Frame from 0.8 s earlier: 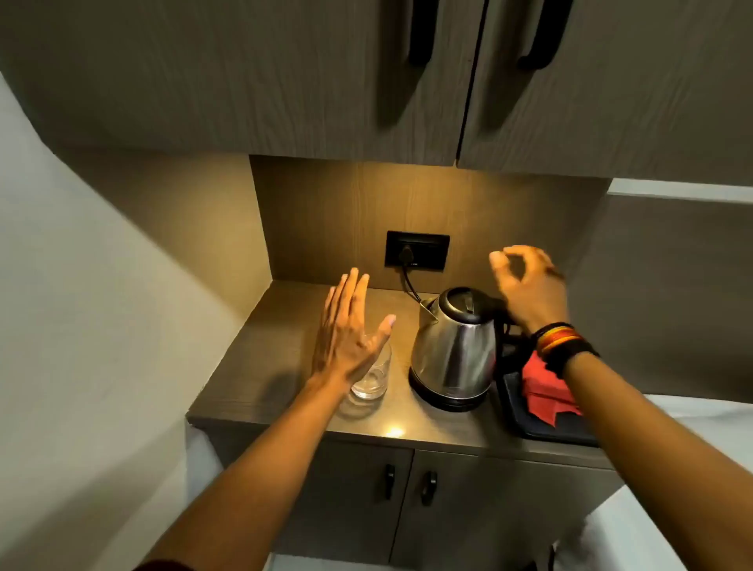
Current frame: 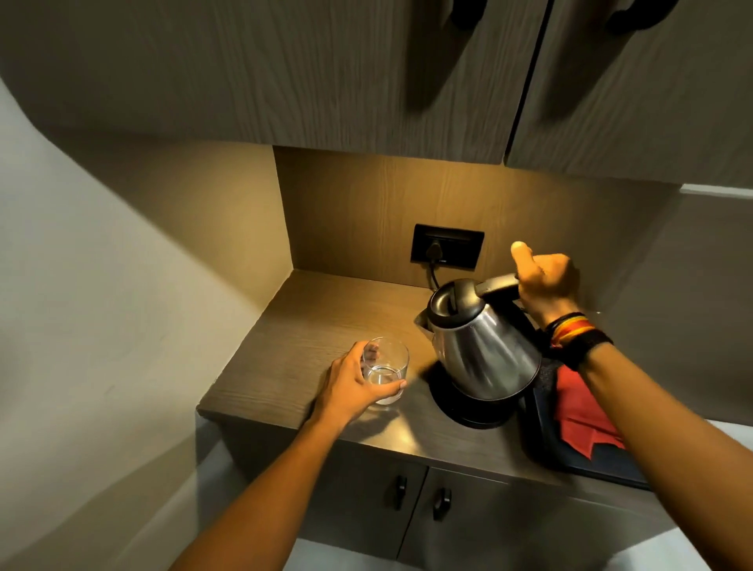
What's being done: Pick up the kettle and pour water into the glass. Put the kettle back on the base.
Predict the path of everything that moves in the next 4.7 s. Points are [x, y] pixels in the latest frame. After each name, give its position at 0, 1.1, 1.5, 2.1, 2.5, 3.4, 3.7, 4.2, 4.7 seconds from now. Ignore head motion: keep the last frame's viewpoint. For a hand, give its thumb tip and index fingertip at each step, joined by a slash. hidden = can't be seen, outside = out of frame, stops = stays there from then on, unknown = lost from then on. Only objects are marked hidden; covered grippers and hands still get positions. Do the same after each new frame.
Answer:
stainless steel electric kettle: [482, 344] [474, 337] [450, 329] [426, 324] [429, 329] [484, 355] stops
clear drinking glass: [385, 370] [374, 368] [349, 366] [332, 364] [332, 362] [343, 368] stops
left hand: [406, 385]/[376, 348] [398, 382]/[368, 346] [374, 379]/[344, 345] [357, 376]/[328, 342] [357, 374]/[328, 341] [338, 305]/[332, 289] [347, 294]/[342, 278] [370, 283]/[365, 263] [369, 312]/[349, 285]
right hand: [518, 242]/[526, 293] [446, 230]/[485, 267] [415, 227]/[448, 258] [391, 224]/[426, 256] [432, 228]/[459, 266] [563, 284]/[557, 310] [571, 293]/[567, 319] [572, 291]/[561, 318] [571, 286]/[555, 320]

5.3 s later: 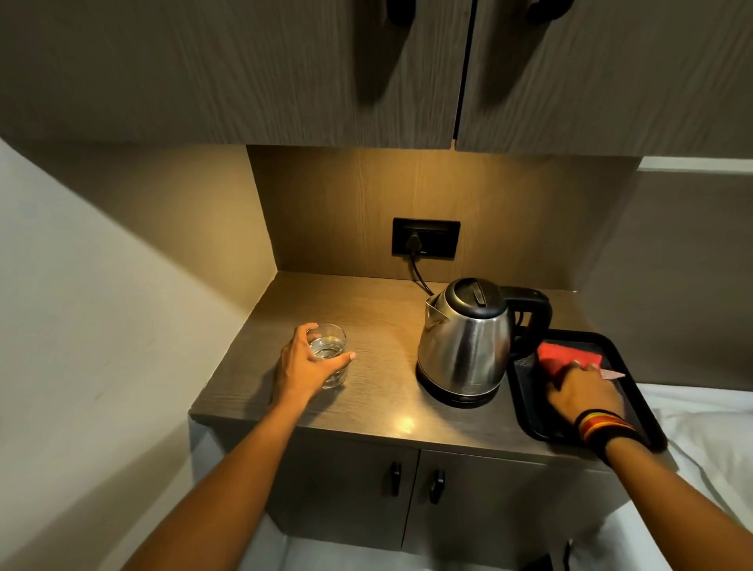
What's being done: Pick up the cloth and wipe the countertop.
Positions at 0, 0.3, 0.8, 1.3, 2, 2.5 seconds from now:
clear drinking glass: [328, 354] [321, 353] [289, 329] [273, 318] [293, 319] [310, 329]
red cloth: [568, 363] [622, 372] [358, 404] [336, 321] [314, 369] [346, 360]
left hand: [355, 356]/[314, 328] [347, 353]/[309, 334] [317, 333]/[281, 308] [302, 327]/[269, 299] [321, 323]/[286, 296] [338, 334]/[304, 308]
right hand: [550, 384]/[572, 374] [638, 365]/[621, 392] [345, 443]/[359, 389] [315, 331]/[324, 310] [295, 391]/[297, 367] [315, 391]/[327, 353]

